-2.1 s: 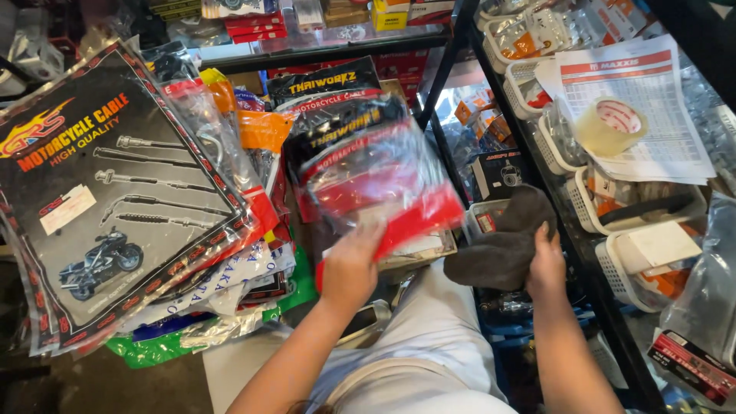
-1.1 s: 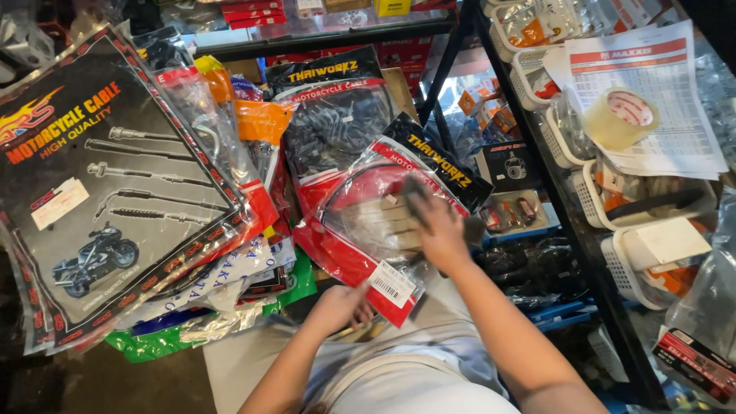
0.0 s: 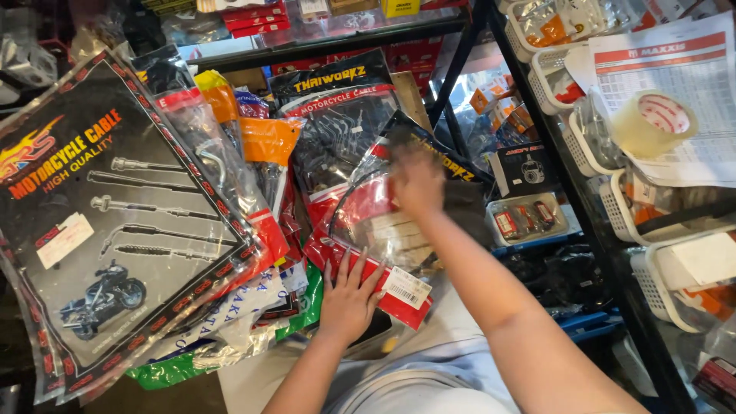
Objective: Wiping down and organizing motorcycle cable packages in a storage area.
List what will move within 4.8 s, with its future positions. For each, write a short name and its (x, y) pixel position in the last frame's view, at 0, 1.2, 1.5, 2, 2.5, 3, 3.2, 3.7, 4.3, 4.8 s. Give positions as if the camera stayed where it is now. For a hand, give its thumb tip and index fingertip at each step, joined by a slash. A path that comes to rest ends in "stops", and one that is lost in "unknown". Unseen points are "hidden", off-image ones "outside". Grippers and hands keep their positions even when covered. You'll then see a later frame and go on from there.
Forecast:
red and black Thaiworkz cable package: (397, 216) (405, 216) (406, 224) (405, 228) (403, 225) (405, 226) (407, 225) (402, 229) (411, 226) (408, 220)
dark gray wiping cloth: (443, 184) (382, 223) (411, 180) (424, 190) (449, 224) (462, 210) (446, 225) (466, 242) (443, 236) (411, 266)
right hand: (391, 174)/(392, 165) (327, 264)/(310, 239) (363, 178)/(362, 156) (381, 191)/(380, 166) (434, 218)/(442, 194) (447, 181)/(459, 172) (422, 240)/(425, 212) (458, 199)/(470, 185) (414, 249)/(415, 226) (392, 274)/(389, 247)

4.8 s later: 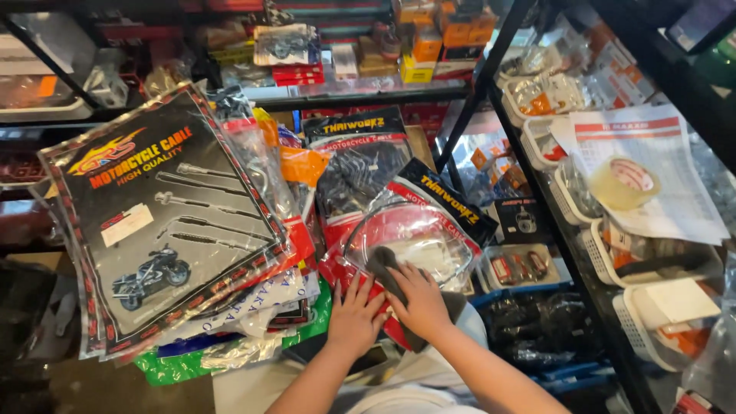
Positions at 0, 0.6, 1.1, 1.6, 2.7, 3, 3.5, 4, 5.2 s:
red and black Thaiworkz cable package: (408, 247) (402, 228) (401, 232) (398, 228) (394, 229) (399, 226) (400, 232) (404, 227) (411, 232)
dark gray wiping cloth: (408, 287) (419, 297) (441, 275) (416, 276) (438, 257) (427, 282) (416, 241) (412, 254) (406, 243)
left hand: (387, 312)/(387, 289) (401, 301)/(400, 275) (396, 302)/(397, 272) (393, 300)/(389, 269) (403, 301)/(397, 273) (405, 305)/(398, 275) (403, 307)/(395, 273) (397, 309)/(393, 276) (400, 312)/(389, 286)
right hand: (391, 293)/(390, 269) (408, 312)/(403, 289) (438, 274)/(440, 254) (410, 237)/(414, 216) (424, 207)/(442, 195) (409, 239)/(413, 219) (394, 197)/(399, 178) (395, 221)/(404, 198) (392, 214)/(396, 191)

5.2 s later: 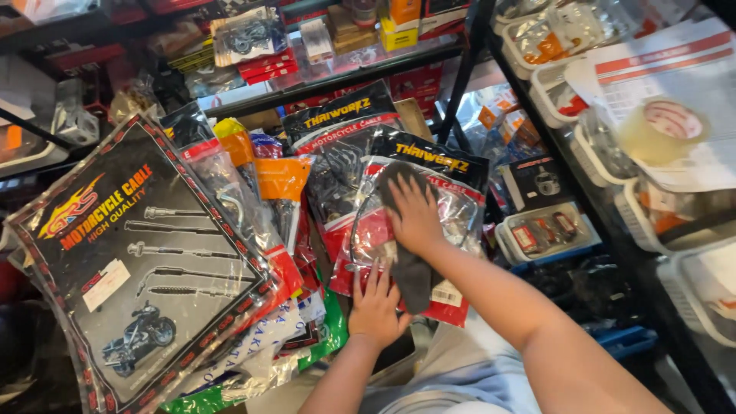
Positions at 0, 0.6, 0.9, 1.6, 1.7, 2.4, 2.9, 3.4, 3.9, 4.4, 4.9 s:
dark gray wiping cloth: (408, 239) (417, 267) (391, 275) (383, 291) (398, 300) (371, 290) (383, 292) (394, 269) (429, 275) (427, 279) (430, 285)
left hand: (411, 312)/(397, 285) (411, 320)/(394, 284) (398, 331)/(378, 296) (392, 338)/(378, 299) (397, 341)/(388, 305) (385, 329)/(366, 282) (390, 337)/(374, 280) (392, 338)/(375, 280) (397, 333)/(386, 282) (383, 312)/(393, 283) (388, 324)/(400, 293)
right hand: (389, 210)/(390, 183) (403, 278)/(398, 253) (372, 289)/(367, 265) (358, 291)/(348, 267) (377, 296)/(364, 269) (359, 304)/(346, 286) (375, 308)/(357, 287) (369, 235)/(363, 216) (433, 241)/(432, 219) (431, 247)/(427, 228) (432, 250)/(427, 232)

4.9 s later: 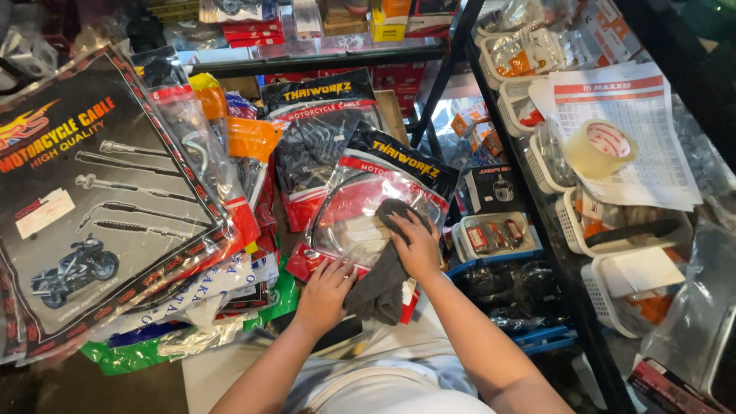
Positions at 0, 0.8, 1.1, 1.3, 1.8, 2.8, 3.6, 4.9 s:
red and black Thaiworkz cable package: (375, 219) (372, 216) (375, 217) (372, 219) (375, 208) (361, 142) (337, 144) (314, 152)
dark gray wiping cloth: (385, 267) (384, 266) (385, 268) (388, 264) (476, 234) (404, 257) (405, 253) (410, 254)
left hand: (341, 302)/(356, 272) (340, 309)/(360, 266) (341, 309)/(361, 267) (344, 314)/(360, 268) (341, 272)/(358, 254) (350, 205)/(364, 189) (370, 210)/(351, 182) (185, 276)/(132, 243)
right hand: (392, 234)/(389, 216) (391, 232)/(390, 216) (394, 231)/(391, 216) (408, 219)/(408, 206) (532, 214)/(510, 214) (409, 227)/(411, 217) (411, 224)/(413, 215) (414, 226)/(419, 216)

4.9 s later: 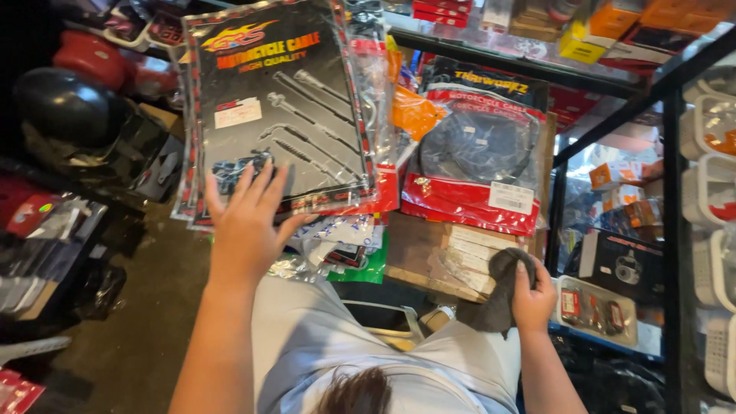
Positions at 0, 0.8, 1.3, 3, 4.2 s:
dark gray wiping cloth: (501, 290) (501, 292) (499, 289) (476, 275) hidden
black GRS motorcycle cable package: (276, 109) (223, 64) outside hidden (489, 217)
left hand: (312, 215)/(287, 167) (156, 152)/(158, 132) outside unknown
right hand: (521, 264)/(530, 256) (524, 266)/(530, 257) (521, 264)/(528, 255) (489, 253)/(495, 245) (524, 273)/(520, 262)

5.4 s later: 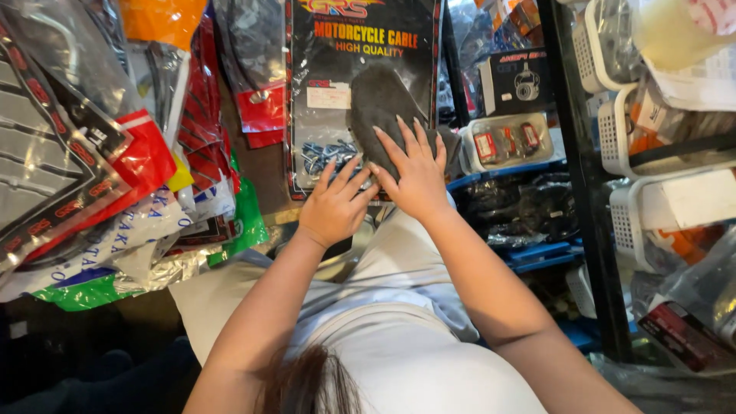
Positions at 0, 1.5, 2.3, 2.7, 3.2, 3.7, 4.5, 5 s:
dark gray wiping cloth: (391, 121) (375, 144) (368, 153) (391, 77) (356, 87) (340, 117) (353, 76) (368, 93)
left hand: (369, 199)/(380, 184) (334, 183)/(301, 143) (309, 185)/(293, 145) (319, 181)/(324, 163) (318, 184)/(324, 167) (320, 190)/(324, 173) (316, 186)/(328, 170) (318, 185)/(329, 170)
right hand: (372, 167)/(375, 131) (359, 180)/(334, 152) (346, 185)/(319, 162) (380, 102)/(367, 68) (335, 99)/(310, 82) (319, 140)/(295, 120) (334, 99)/(303, 66) (350, 110)/(327, 85)

